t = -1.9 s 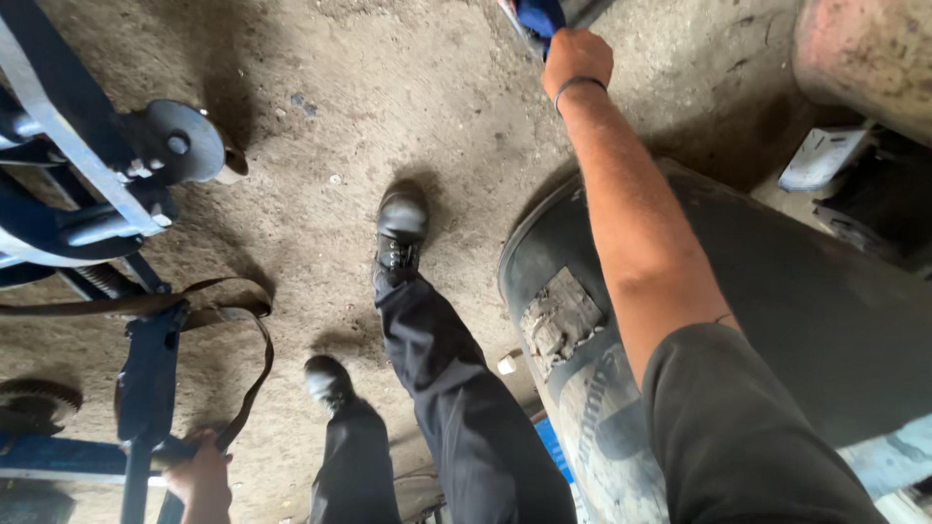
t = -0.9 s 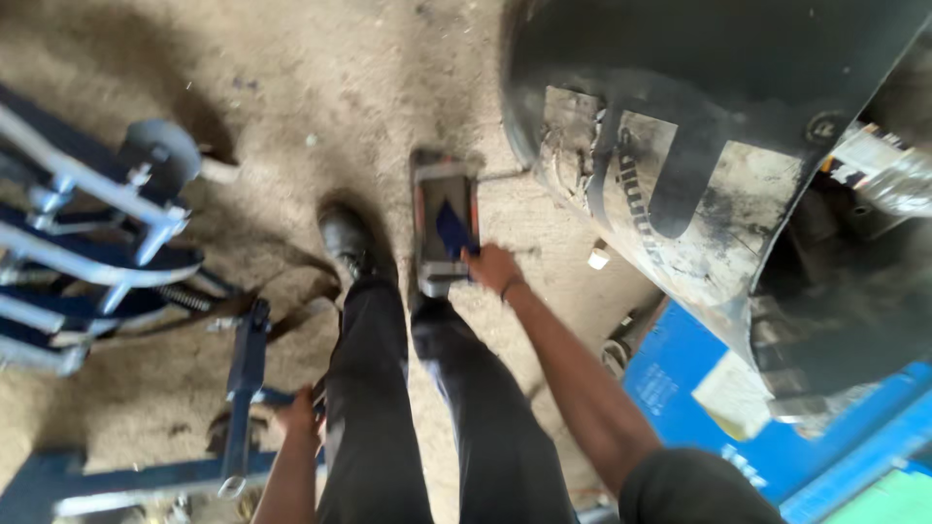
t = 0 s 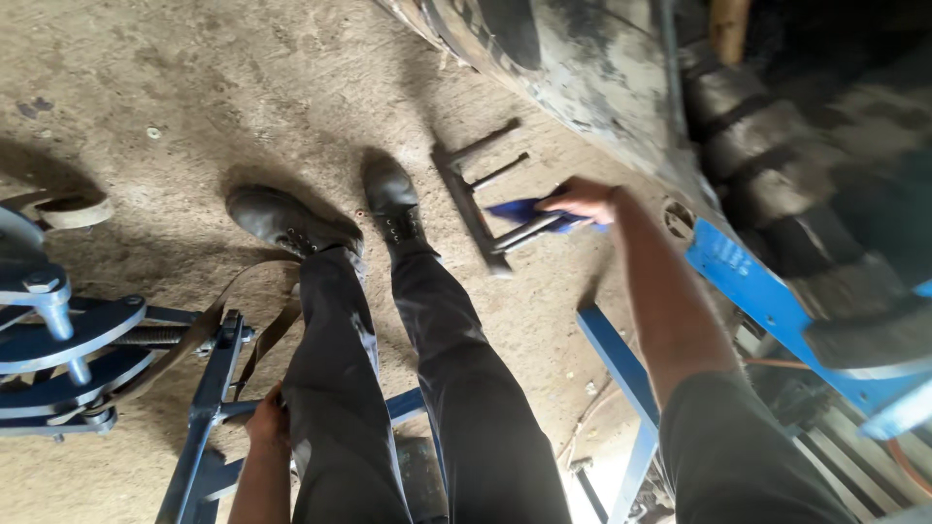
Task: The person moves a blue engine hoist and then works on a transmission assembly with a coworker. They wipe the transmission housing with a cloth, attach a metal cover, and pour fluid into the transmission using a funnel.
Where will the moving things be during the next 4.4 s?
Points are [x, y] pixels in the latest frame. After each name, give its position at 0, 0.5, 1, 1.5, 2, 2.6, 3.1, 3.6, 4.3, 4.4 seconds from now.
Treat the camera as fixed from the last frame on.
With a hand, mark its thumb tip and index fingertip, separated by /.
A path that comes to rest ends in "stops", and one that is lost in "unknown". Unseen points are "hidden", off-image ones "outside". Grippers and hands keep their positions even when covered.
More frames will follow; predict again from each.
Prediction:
blue wheeled hoist jack: [44, 342] [44, 341] [78, 339] [68, 344] [104, 342] outside outside outside outside outside
dark blue cloth: [536, 213] [544, 199] [553, 184] [563, 168] [634, 183] [466, 257] [266, 373] [68, 239] outside outside
grey metal tray with legs: [478, 207] [511, 145] [513, 147] [510, 147] [575, 163] [574, 183] stops
left hand: [273, 381]/[282, 372] [277, 392]/[280, 395] [278, 379]/[279, 389] [279, 379]/[286, 386] [271, 401]/[288, 391] [278, 393]/[287, 395] [258, 384]/[277, 379] [208, 369]/[234, 367] outside outside
right hand: [543, 210]/[545, 215] [625, 81]/[627, 94] [641, 128]/[643, 138] [526, 153]/[540, 144] [631, 142]/[639, 131] [481, 259]/[470, 253] [276, 366]/[267, 348] [78, 258]/[91, 227] outside outside

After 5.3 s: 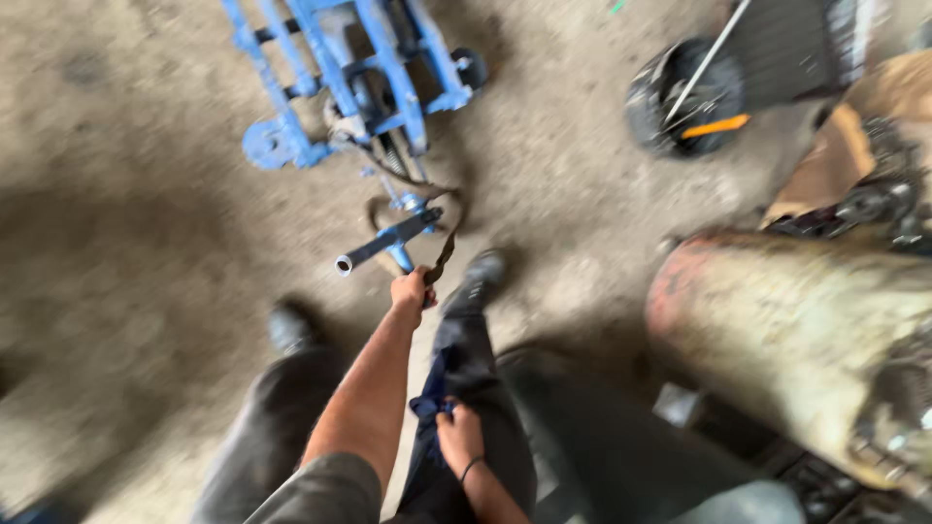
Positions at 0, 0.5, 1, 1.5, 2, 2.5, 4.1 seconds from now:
blue wheeled hoist jack: [349, 51] [263, 121] [268, 180] [223, 226] [192, 180] [230, 50] outside
dark blue cloth: [434, 393] [344, 508] [245, 482] outside outside [96, 275] [227, 115]
left hand: [429, 268]/[430, 280] [309, 351]/[295, 356] [252, 440]/[251, 447] [165, 514]/outside [79, 435]/[77, 441] [195, 293]/[196, 302] [250, 186]/[228, 201]
right hand: [440, 409]/[443, 399] [369, 516]/[369, 507] [255, 468]/[246, 459] [103, 488]/[81, 507] outside [83, 250]/[67, 256] [233, 98]/[235, 108]

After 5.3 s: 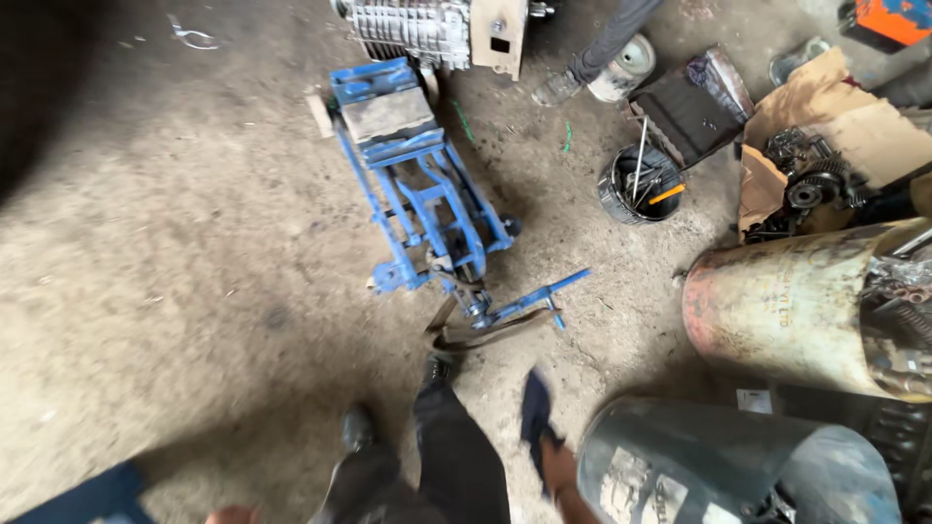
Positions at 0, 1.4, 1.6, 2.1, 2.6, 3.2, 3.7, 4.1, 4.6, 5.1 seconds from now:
dark blue cloth: [536, 418] [609, 480] [618, 439] [540, 498] outside outside outside outside outside outside
left hand: [263, 497]/[267, 509] outside outside [366, 502]/[362, 521] [343, 498]/[339, 505] [331, 523]/outside [333, 521]/outside outside outside outside
right hand: [540, 426]/[543, 444] [600, 455]/[599, 464] [612, 420]/[606, 425] [530, 511]/[544, 507] [535, 517]/[535, 515] outside outside outside outside outside

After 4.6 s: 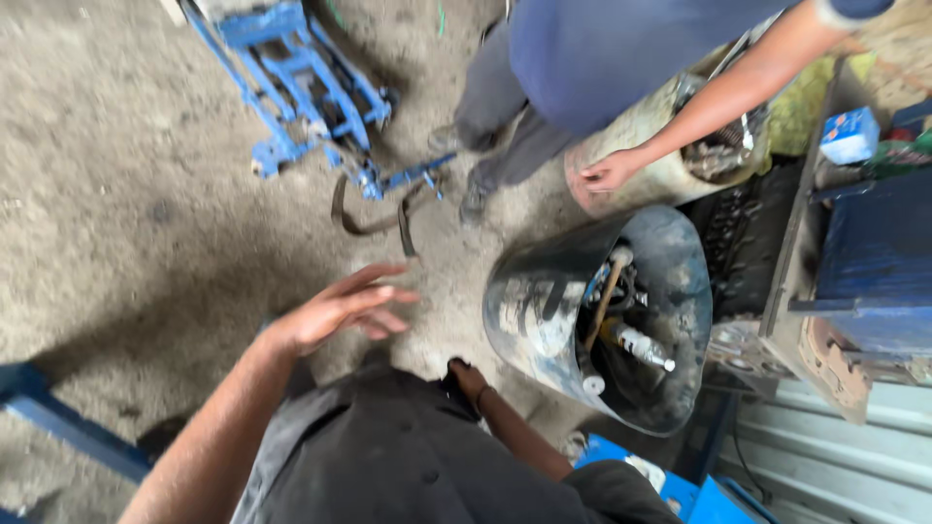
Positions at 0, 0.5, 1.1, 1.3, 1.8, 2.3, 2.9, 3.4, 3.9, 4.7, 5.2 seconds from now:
dark blue cloth: [456, 378] [416, 370] [358, 397] [355, 406] [347, 415] [334, 414] [342, 412] [349, 409] [348, 406] [335, 413] [335, 412]
left hand: [375, 294]/[387, 272] [211, 397]/[206, 406] [191, 362]/[187, 365] [174, 371]/[173, 383] [161, 384]/[160, 393] [146, 402]/[144, 412] [160, 388]/[156, 400] [157, 394]/[146, 405] [154, 388]/[151, 393] [149, 392]/[145, 403] [159, 381]/[153, 397]
right hand: [445, 356]/[445, 373] [408, 346]/[406, 357] [346, 377]/[347, 388] [345, 389]/[351, 410] [346, 389]/[343, 413] [333, 410]/[328, 404] [322, 402]/[334, 413] [330, 401]/[340, 409] [328, 399]/[338, 409] [314, 394]/[325, 401] [315, 398]/[327, 409]

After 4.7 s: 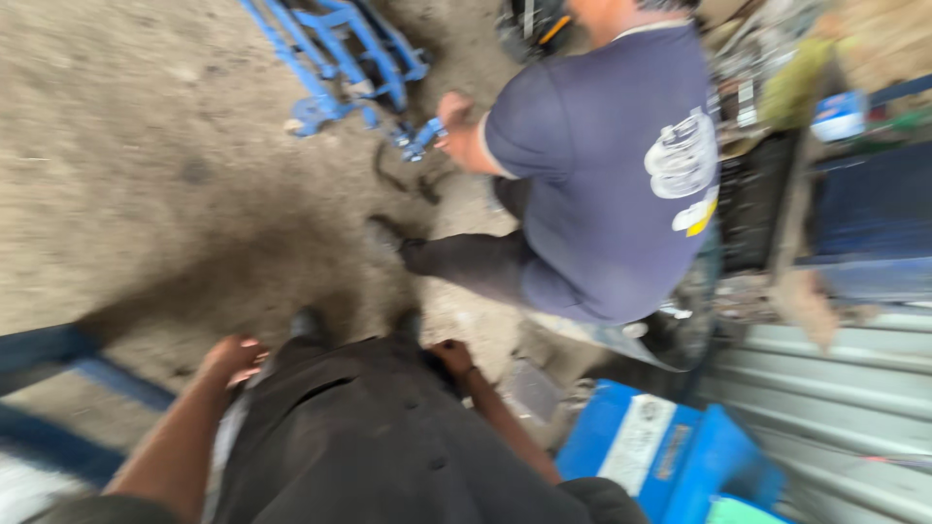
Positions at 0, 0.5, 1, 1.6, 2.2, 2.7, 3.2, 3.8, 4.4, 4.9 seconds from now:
dark blue cloth: [440, 358] [441, 357] [435, 362] [454, 377] [494, 385] [540, 419] [533, 398] stops
left hand: [270, 345]/[265, 355] [278, 335]/[272, 349] [269, 354]/[268, 350] [289, 334]/[279, 349] [337, 358]/[334, 362] [366, 425]/[363, 429] [376, 407]/[376, 418] [389, 416]/[376, 419] [382, 421]/[376, 423] [379, 415]/[377, 424]
right hand: [422, 342]/[427, 349] [425, 345]/[431, 355] [420, 347]/[426, 357] [439, 361]/[441, 370] [480, 374]/[480, 383] [518, 394]/[520, 404] [516, 378]/[518, 385] [519, 395]/[522, 401] [518, 390]/[521, 396] [518, 388]/[520, 393]

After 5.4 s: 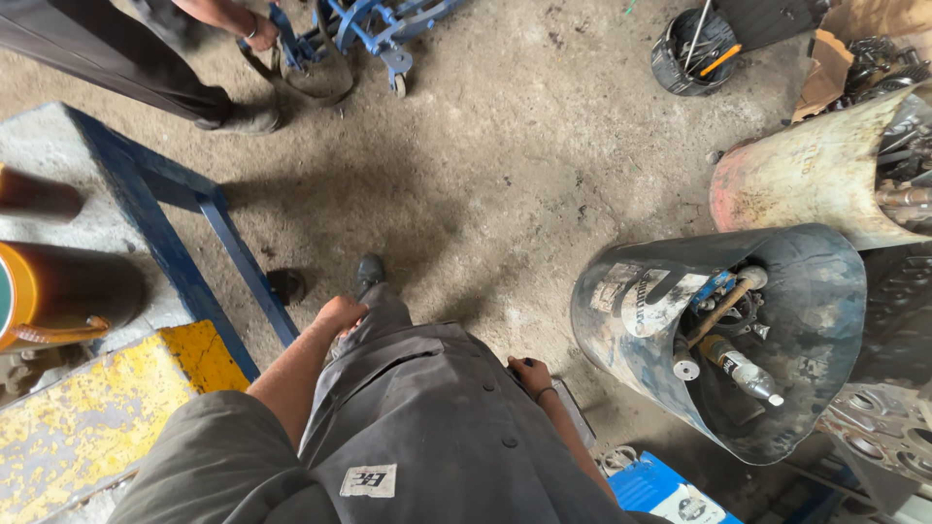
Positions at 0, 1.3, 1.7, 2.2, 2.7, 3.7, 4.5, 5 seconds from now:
dark blue cloth: [518, 373] [492, 214] [552, 126] [548, 87] [605, 5] outside outside outside
left hand: [367, 309]/[359, 323] [322, 178]/[311, 200] [365, 136]/[358, 146] [386, 111]/[369, 115] [430, 5]/[426, 20] [492, 21]/[488, 33] [481, 18]/[483, 36] [482, 28]/[476, 42]
right hand: [505, 354]/[509, 366] [475, 194]/[482, 209] [532, 104]/[537, 116] [524, 67]/[530, 79] outside outside outside outside

